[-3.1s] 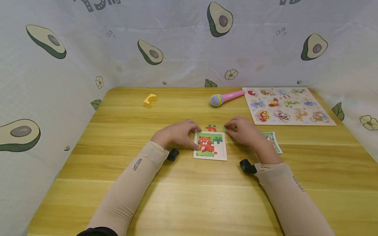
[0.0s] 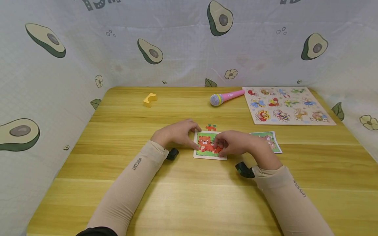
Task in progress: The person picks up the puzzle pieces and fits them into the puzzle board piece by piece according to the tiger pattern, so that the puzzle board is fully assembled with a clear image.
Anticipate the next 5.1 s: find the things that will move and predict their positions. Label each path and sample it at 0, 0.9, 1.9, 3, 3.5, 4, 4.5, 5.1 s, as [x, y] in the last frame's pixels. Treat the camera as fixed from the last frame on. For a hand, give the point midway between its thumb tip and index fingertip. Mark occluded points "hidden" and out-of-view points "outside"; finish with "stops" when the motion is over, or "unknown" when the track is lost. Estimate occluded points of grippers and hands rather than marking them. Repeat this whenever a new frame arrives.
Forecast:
orange jigsaw piece with dark green tip: [211, 128] [211, 128] [211, 128] [210, 127] [212, 127] [221, 127] stops
right hand: [225, 153] [225, 154] [224, 153] [222, 135] [222, 129] [230, 128] stops

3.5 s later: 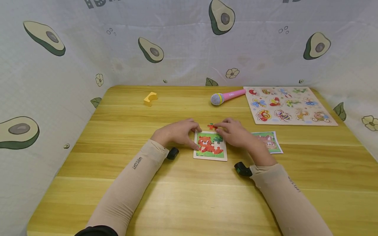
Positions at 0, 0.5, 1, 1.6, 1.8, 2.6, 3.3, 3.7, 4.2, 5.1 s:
orange jigsaw piece with dark green tip: [213, 127] [221, 127] [222, 126] [221, 128] [217, 137] [217, 142] stops
right hand: [223, 129] [231, 128] [232, 127] [231, 129] [227, 136] [225, 144] [223, 144] [223, 143] [223, 143] [226, 142]

